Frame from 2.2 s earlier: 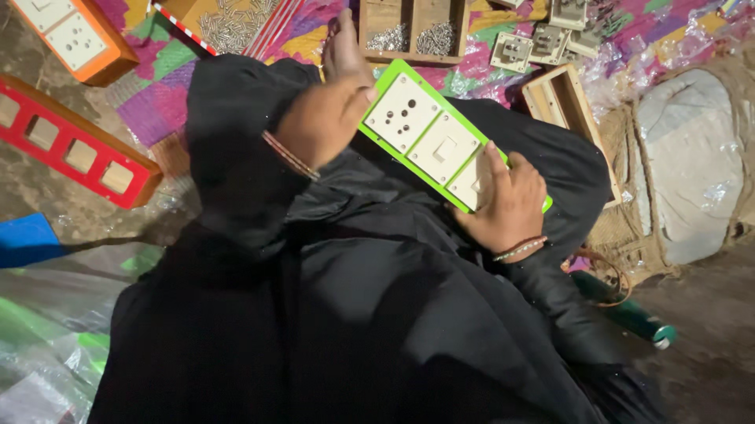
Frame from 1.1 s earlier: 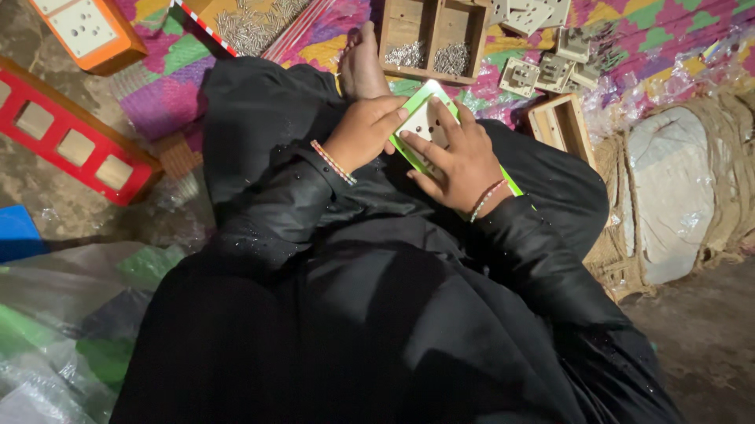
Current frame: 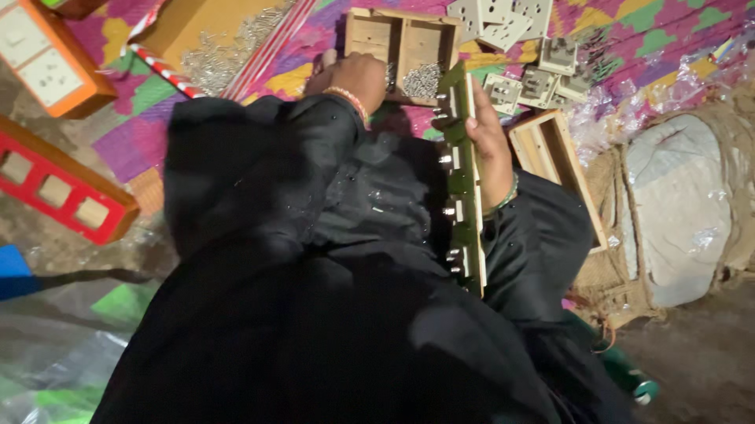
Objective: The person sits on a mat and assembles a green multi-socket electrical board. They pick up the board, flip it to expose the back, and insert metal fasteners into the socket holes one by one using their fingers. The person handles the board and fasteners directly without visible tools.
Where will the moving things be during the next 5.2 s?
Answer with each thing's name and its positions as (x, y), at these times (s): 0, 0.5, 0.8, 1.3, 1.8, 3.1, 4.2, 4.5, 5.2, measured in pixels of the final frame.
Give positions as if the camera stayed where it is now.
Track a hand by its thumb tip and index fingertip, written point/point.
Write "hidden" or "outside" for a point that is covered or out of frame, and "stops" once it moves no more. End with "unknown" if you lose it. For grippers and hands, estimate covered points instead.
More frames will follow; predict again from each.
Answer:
green socket board: (466, 179) (463, 168) (460, 167) (453, 164) (452, 164) (455, 170) (457, 173) (458, 171) (459, 163)
left hand: (378, 79)/(376, 77) (381, 73)/(378, 71) (397, 66)/(391, 68) (434, 76)/(427, 73) (433, 74)/(426, 72) (434, 79)/(424, 78) (437, 58)/(430, 59) stops
right hand: (468, 119)/(466, 71) (471, 106)/(461, 68) (465, 104)/(451, 69) (455, 101)/(445, 67) (455, 102)/(443, 68) (456, 106)/(444, 74) (454, 98)/(447, 62) stops

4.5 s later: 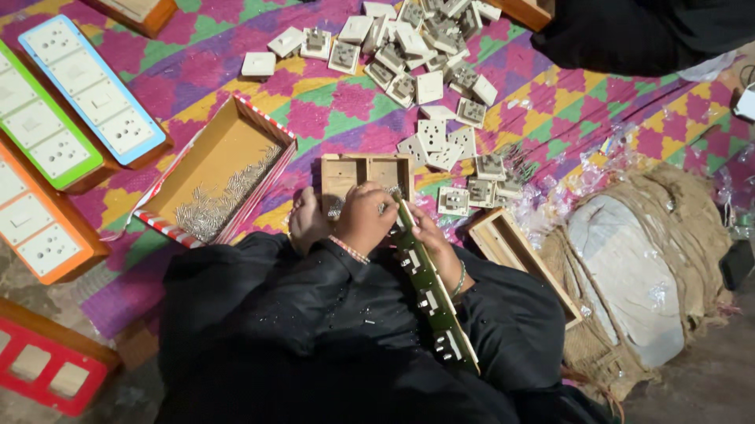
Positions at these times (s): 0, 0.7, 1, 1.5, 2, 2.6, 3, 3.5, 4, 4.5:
green socket board: (433, 286) (432, 279) (432, 286) (428, 281) (426, 280) (426, 283) (430, 285) (423, 285) (418, 295) (422, 290)
right hand: (415, 227)/(403, 202) (416, 227)/(403, 201) (416, 229)/(405, 201) (415, 230)/(404, 205) (414, 230)/(402, 207) (415, 234)/(403, 209) (416, 236)/(405, 211) stops

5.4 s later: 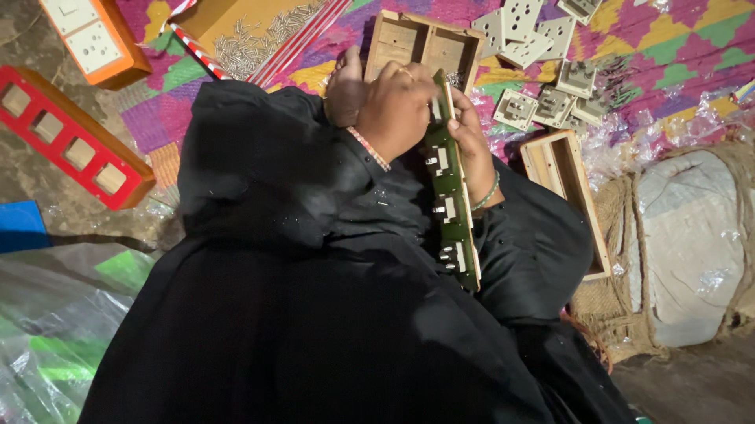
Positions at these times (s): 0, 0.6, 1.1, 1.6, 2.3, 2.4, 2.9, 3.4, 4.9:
green socket board: (451, 185) (451, 175) (434, 180) (446, 188) (455, 176) (448, 180) (443, 194) (446, 172) (444, 171)
red four-hole switch box: (68, 139) (68, 139) outside outside outside (663, 2) (649, 12) (625, 24) hidden
striped cardboard box of screws: (257, 33) (257, 33) (257, 33) (257, 33) (257, 33) (257, 33) (257, 33) (257, 33) outside
left hand: (422, 97)/(435, 94) (397, 99)/(410, 91) (108, 129)/(31, 142) (85, 129)/outside (567, 22)/outside (603, 16)/outside (615, 35)/(613, 5) outside outside
right hand: (451, 121)/(443, 85) (452, 117)/(446, 82) (439, 119)/(433, 84) (442, 130)/(440, 96) (447, 102)/(449, 71) (445, 104)/(436, 79) (438, 123)/(435, 98) (439, 113)/(439, 82) (435, 112)/(437, 78)

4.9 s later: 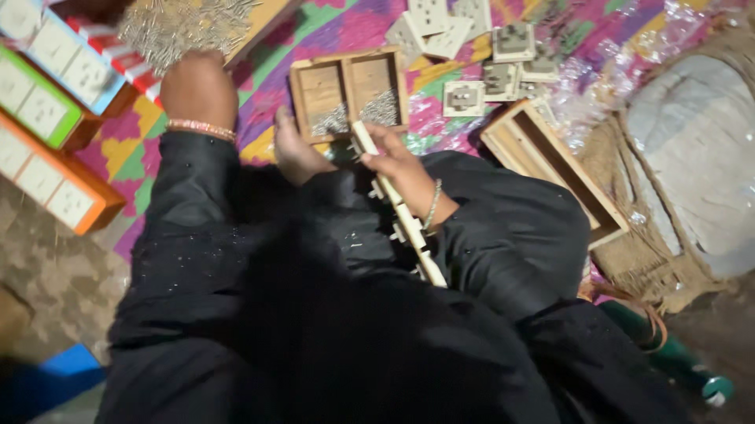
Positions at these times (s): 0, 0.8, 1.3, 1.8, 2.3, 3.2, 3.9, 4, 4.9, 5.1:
green socket board: (398, 206) (395, 197) (394, 192) (413, 210) (410, 256) (398, 232) (396, 233) (400, 232) (397, 232) (392, 233)
striped cardboard box of screws: (189, 26) outside outside outside hidden hidden hidden hidden hidden hidden
left hand: (224, 71)/(220, 69) outside (300, 15)/outside (317, 251)/(314, 245) (300, 201)/(296, 194) (342, 166)/(336, 164) (333, 141)/(335, 144) (330, 138)/(334, 141) (360, 154)/(361, 155) (360, 154)/(363, 158)
right hand: (364, 158)/(358, 126) (364, 180)/(356, 155) (356, 141)/(356, 106) (391, 159)/(386, 122) (400, 208)/(393, 157) (391, 175)/(386, 137) (392, 179)/(381, 141) (397, 175)/(384, 141) (400, 176)/(371, 161) (391, 178)/(363, 161)

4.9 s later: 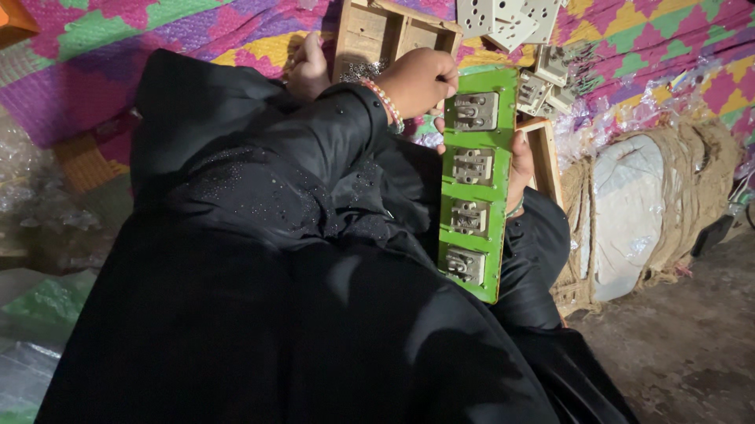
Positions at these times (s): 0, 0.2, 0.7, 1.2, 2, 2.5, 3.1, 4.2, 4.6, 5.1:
right hand: (523, 133)/(475, 103) (522, 131)/(473, 99) (527, 127)/(469, 102) (526, 129)/(473, 104) (522, 131)/(476, 102) (521, 134)/(488, 97) (520, 132)/(491, 93) (522, 132)/(493, 92) (522, 132)/(485, 95) (524, 132)/(483, 97)

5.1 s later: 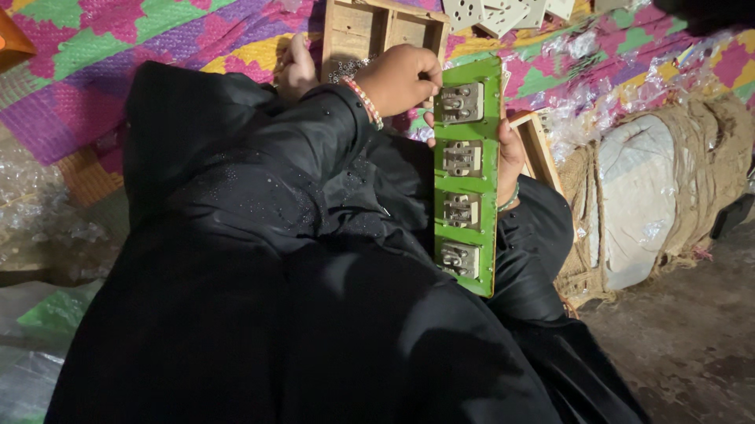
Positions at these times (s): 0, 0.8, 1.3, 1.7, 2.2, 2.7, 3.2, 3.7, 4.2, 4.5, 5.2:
green socket board: (466, 179) (466, 177) (467, 178) (467, 179) (465, 179) (464, 180) (462, 182) (454, 182) (455, 176) (449, 177) (461, 175)
left hand: (433, 86)/(435, 87) (441, 80)/(438, 80) (440, 84)/(445, 81) (438, 87)/(441, 84) (430, 85)/(442, 87) (429, 85)/(440, 87) (425, 88)/(435, 91) (418, 72)/(420, 70) (123, 113)/(113, 97) (168, 146)/(156, 125) (151, 110)/(143, 101)
right hand: (508, 120)/(465, 88) (506, 118)/(465, 88) (509, 120)/(478, 83) (508, 122)/(475, 86) (504, 119)/(470, 88) (502, 122)/(473, 88) (498, 121)/(469, 88) (491, 125)/(452, 104) (490, 124)/(453, 107) (482, 123)/(445, 105) (495, 124)/(456, 102)

